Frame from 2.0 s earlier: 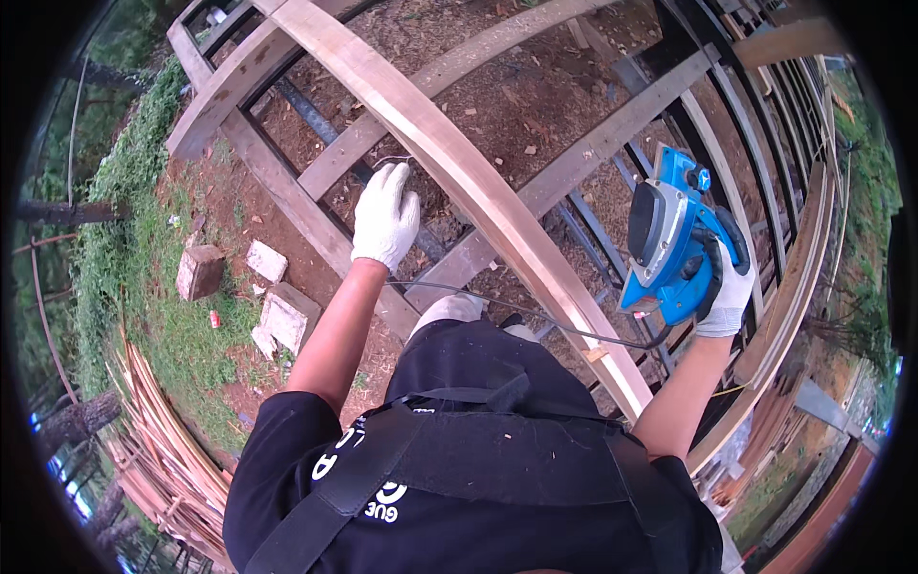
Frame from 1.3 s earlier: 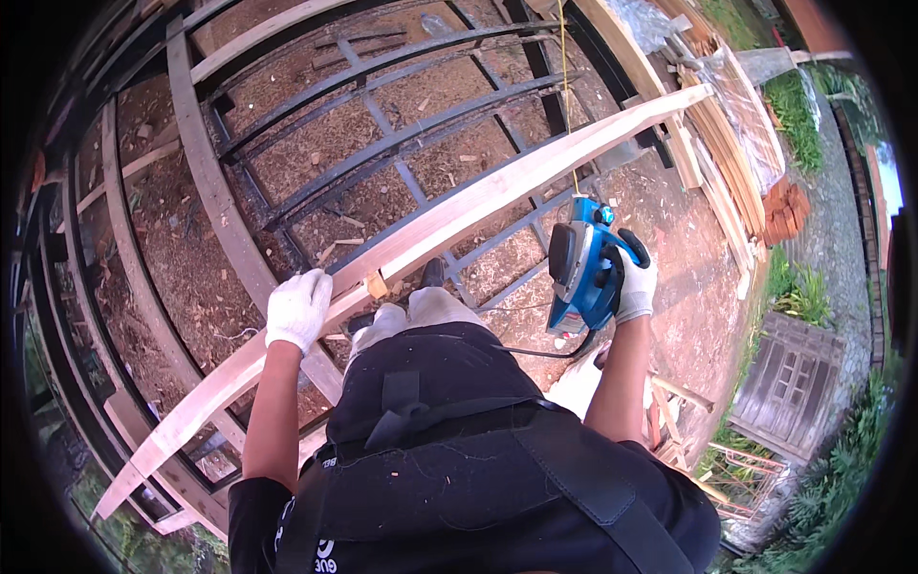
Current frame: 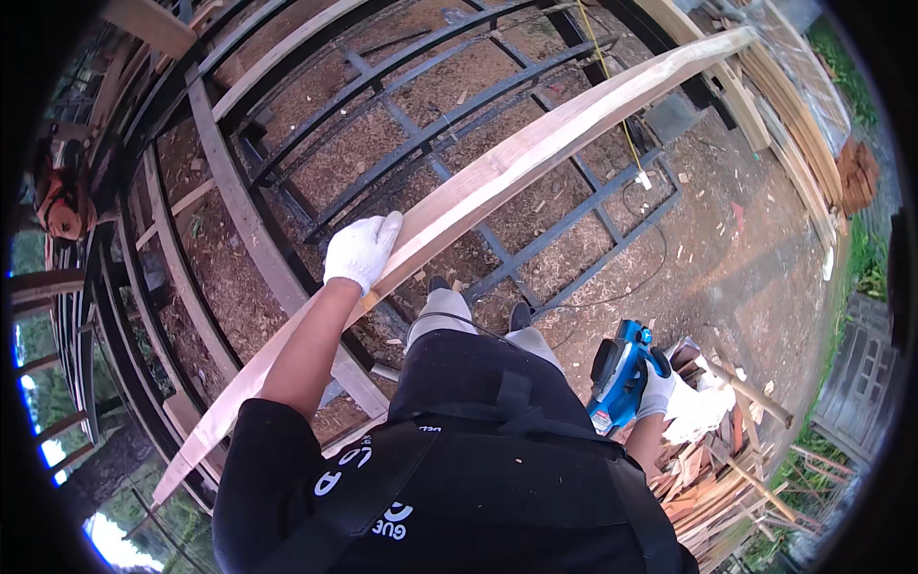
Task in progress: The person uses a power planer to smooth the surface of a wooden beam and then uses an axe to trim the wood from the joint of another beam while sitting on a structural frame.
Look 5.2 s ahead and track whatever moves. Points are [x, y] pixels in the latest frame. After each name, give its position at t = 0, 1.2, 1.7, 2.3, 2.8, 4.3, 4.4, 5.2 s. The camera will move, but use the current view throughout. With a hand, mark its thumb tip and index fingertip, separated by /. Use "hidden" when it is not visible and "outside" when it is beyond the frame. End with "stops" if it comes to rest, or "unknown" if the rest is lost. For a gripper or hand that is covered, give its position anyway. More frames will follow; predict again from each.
blue electric power planer: [620, 377] [516, 364] [401, 467] [229, 444] [211, 448] [183, 482] [182, 483] [183, 497]
left hand: [397, 219]/[387, 233] [494, 491]/[497, 486] [487, 512]/[493, 506] [365, 525]/[369, 519] [341, 521]/[344, 517] [234, 489]/[230, 494] stops
right hand: [645, 359]/[654, 348] [506, 336]/[499, 324] [378, 448]/[356, 430] [217, 419]/[201, 410] [206, 430]/[195, 417] [177, 471]/[171, 460] [177, 473]/[171, 462] [179, 489]/[169, 473]

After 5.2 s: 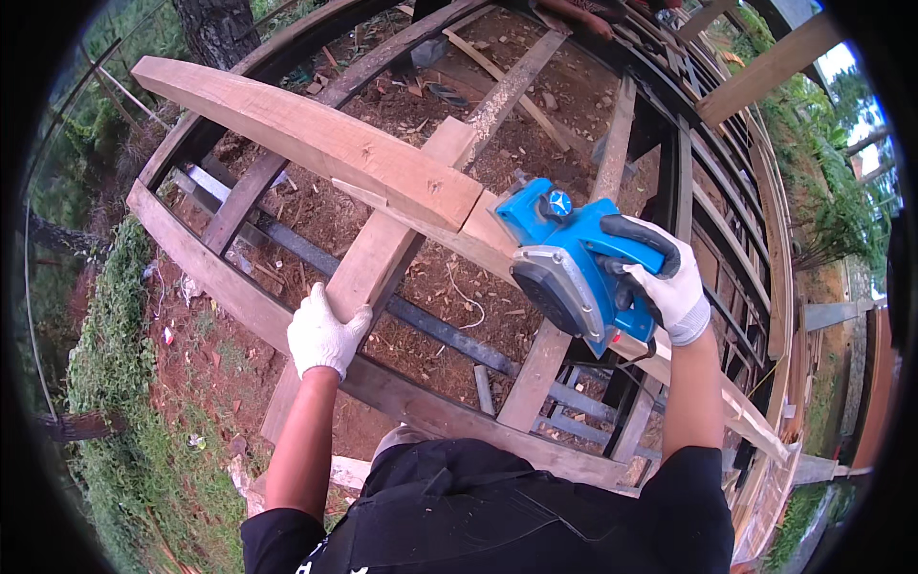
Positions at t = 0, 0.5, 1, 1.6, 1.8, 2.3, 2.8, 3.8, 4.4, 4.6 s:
blue electric power planer: [577, 267] [700, 513] [691, 527] [630, 446] [623, 445] [617, 442] [607, 449] stops
left hand: [364, 310]/[318, 288] [380, 301]/[345, 265] [654, 315]/[646, 293] [649, 307]/[642, 291] [649, 306]/[643, 293] [650, 308]/[644, 294] [653, 315]/[637, 294] [655, 308]/[642, 269] [655, 287]/[641, 247] [655, 272]/[641, 231]
right hand: [624, 271]/[616, 228] [713, 535]/[726, 520] [695, 538]/[707, 528] [628, 438]/[641, 430] [615, 431]/[627, 423] [607, 432]/[625, 426] [623, 458]/[638, 453] [387, 532]/[380, 529] [402, 546]/[393, 543] [379, 540]/[373, 537]

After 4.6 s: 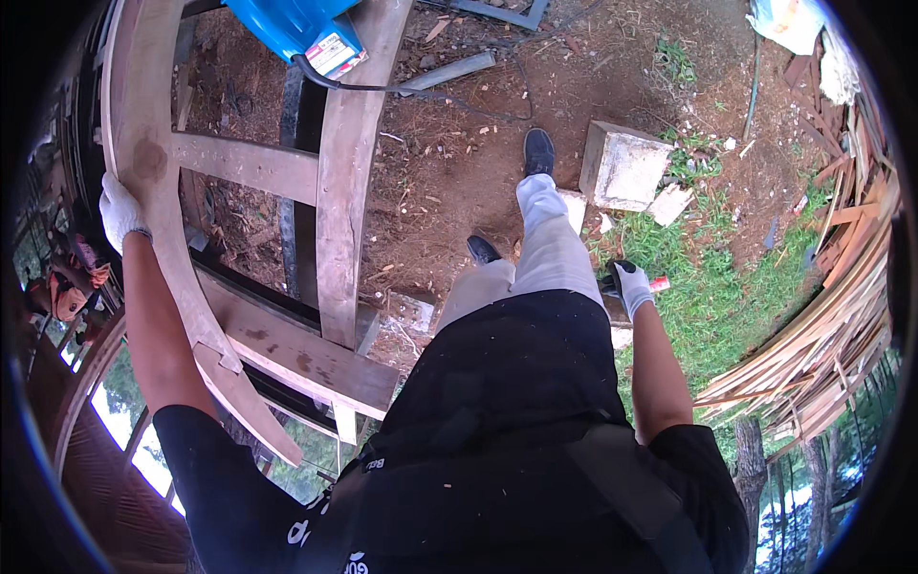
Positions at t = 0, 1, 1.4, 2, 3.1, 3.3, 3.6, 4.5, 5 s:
chisel with orange handle: hidden [663, 170] [663, 170] [676, 168] [698, 225] [656, 192] [529, 118] [126, 45] [137, 31]
left hand: [108, 173]/[111, 188] [364, 211]/[300, 195] [320, 213]/[278, 212] [319, 221]/[279, 220] [540, 314]/[530, 303] [544, 314]/[544, 305] [538, 317]/[538, 308] [303, 484]/[314, 476] [182, 361]/[184, 364]
right hand: [611, 261]/[608, 263] [624, 317]/[625, 318] [663, 194]/[666, 195] [668, 171]/[679, 167] [683, 232]/[694, 226] [663, 211]/[676, 207] [538, 144]/[542, 119] [122, 63]/[122, 41] [132, 46]/[128, 33]

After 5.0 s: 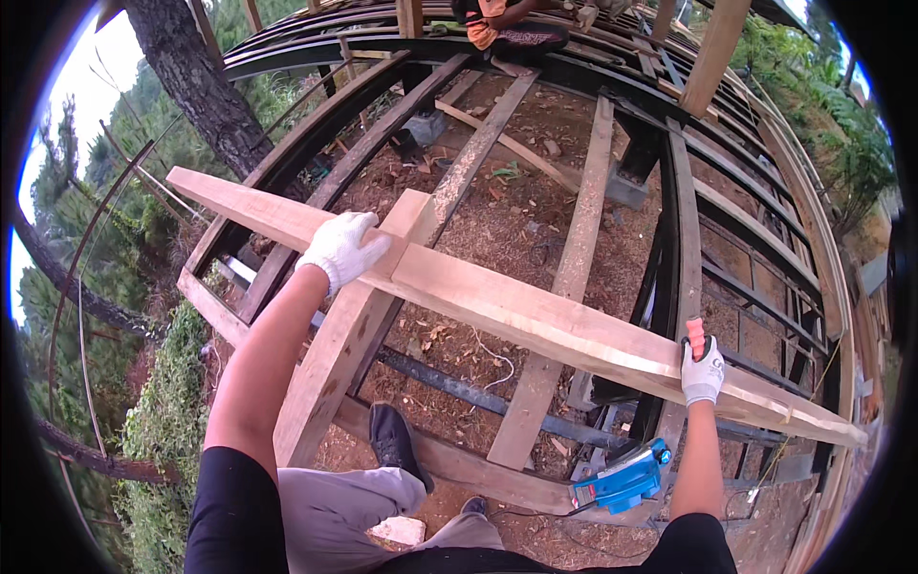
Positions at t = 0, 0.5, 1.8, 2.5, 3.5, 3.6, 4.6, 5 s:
chisel with orange handle: [696, 339] [712, 388] [527, 301] [525, 302] [566, 304] [579, 294] [405, 212] [404, 220]
left hand: [384, 246]/[371, 226] [419, 242]/[402, 251] [449, 259]/[435, 259] [451, 271]/[442, 264] [394, 227]/[383, 243] [397, 229]/[385, 246] [401, 217]/[407, 207] [405, 229]/[405, 220]
right hand: [689, 345]/[702, 343] [705, 383]/[719, 371] [513, 311]/[540, 291] [514, 318]/[540, 294] [541, 302]/[565, 305] [548, 295]/[561, 301] [489, 197]/[490, 193] [537, 128]/[552, 130]

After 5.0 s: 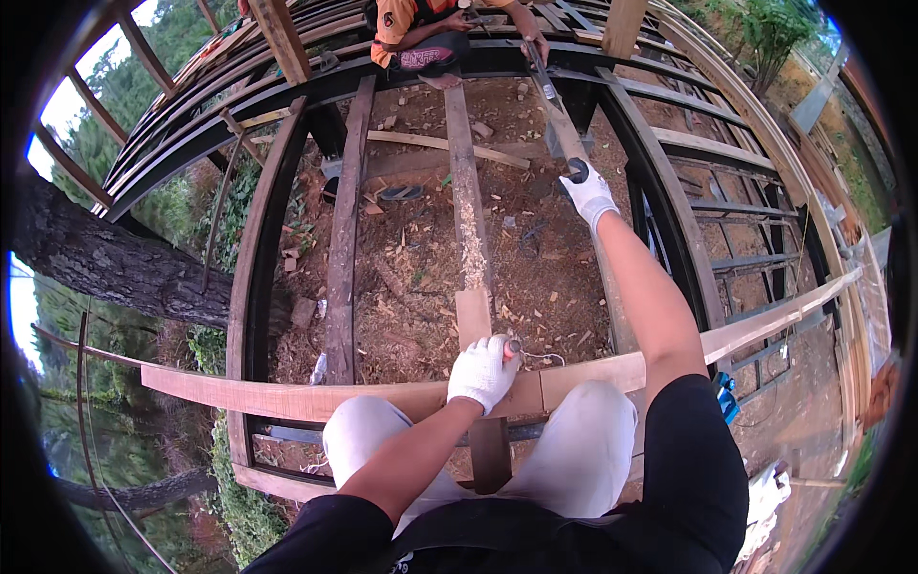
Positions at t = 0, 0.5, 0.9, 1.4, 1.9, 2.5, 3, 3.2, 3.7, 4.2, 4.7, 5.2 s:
chisel with orange handle: [509, 349] [507, 361] [508, 358] [491, 324] [518, 372] [508, 358] [509, 368] [501, 373] [506, 376] stops
axe with dark wooden handle: [542, 76] [542, 76] [570, 86] [579, 393] [432, 504] [546, 455] [566, 473] [560, 472] [528, 476] [616, 504] [671, 462] [604, 445]
left hand: [513, 356]/[504, 344] [513, 361]/[504, 350] [511, 361]/[505, 350] [507, 331]/[502, 314] [558, 388]/[563, 369] [542, 363]/[534, 350] [530, 386]/[530, 377] [525, 391]/[524, 382] stops
right hand: [560, 177]/[569, 170] [539, 119]/[572, 109] [560, 121]/[567, 124] [655, 316]/[649, 280] [577, 354]/[558, 311] [581, 445]/[586, 410] [580, 469]/[588, 431] [583, 471]/[588, 435] [565, 472]/[574, 437] [553, 498]/[586, 429] [568, 503]/[610, 411] [577, 472]/[589, 410]

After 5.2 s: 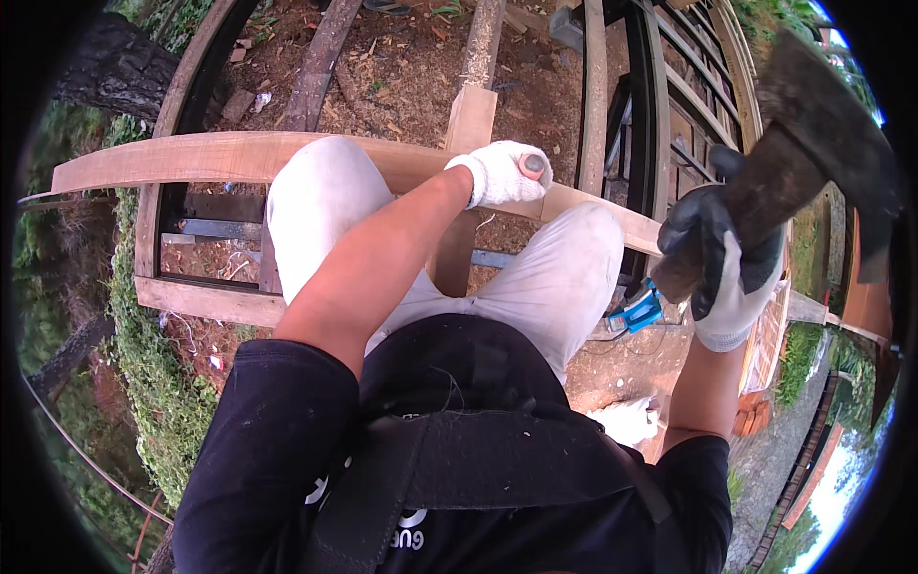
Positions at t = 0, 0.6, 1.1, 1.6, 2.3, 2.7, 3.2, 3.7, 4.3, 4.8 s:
chisel with orange handle: [529, 166] [516, 112] [524, 154] [528, 165] [531, 169] [530, 168] [527, 122] [458, 129] [428, 147] [436, 156]
axe with dark wooden handle: [775, 179] [699, 214] [642, 229] [783, 263] [698, 196] [812, 256] [645, 216] [597, 241] [604, 225] [729, 146]
left hand: [544, 191]/[543, 185] [546, 140]/[546, 137] [545, 182]/[546, 171] [541, 191]/[542, 183] [539, 194]/[539, 187] [540, 191]/[542, 185] [552, 148]/[552, 140] [482, 153]/[479, 141] [456, 171]/[456, 157] [460, 179]/[462, 165]
right hand: [701, 226]/[706, 180] [653, 251]/[656, 214] [617, 272]/[617, 242] [708, 255]/[732, 202] [672, 259]/[681, 199] [755, 234]/[759, 161] [611, 258]/[615, 228] [578, 269]/[573, 245] [578, 254]/[579, 226] [658, 171]/[660, 96]

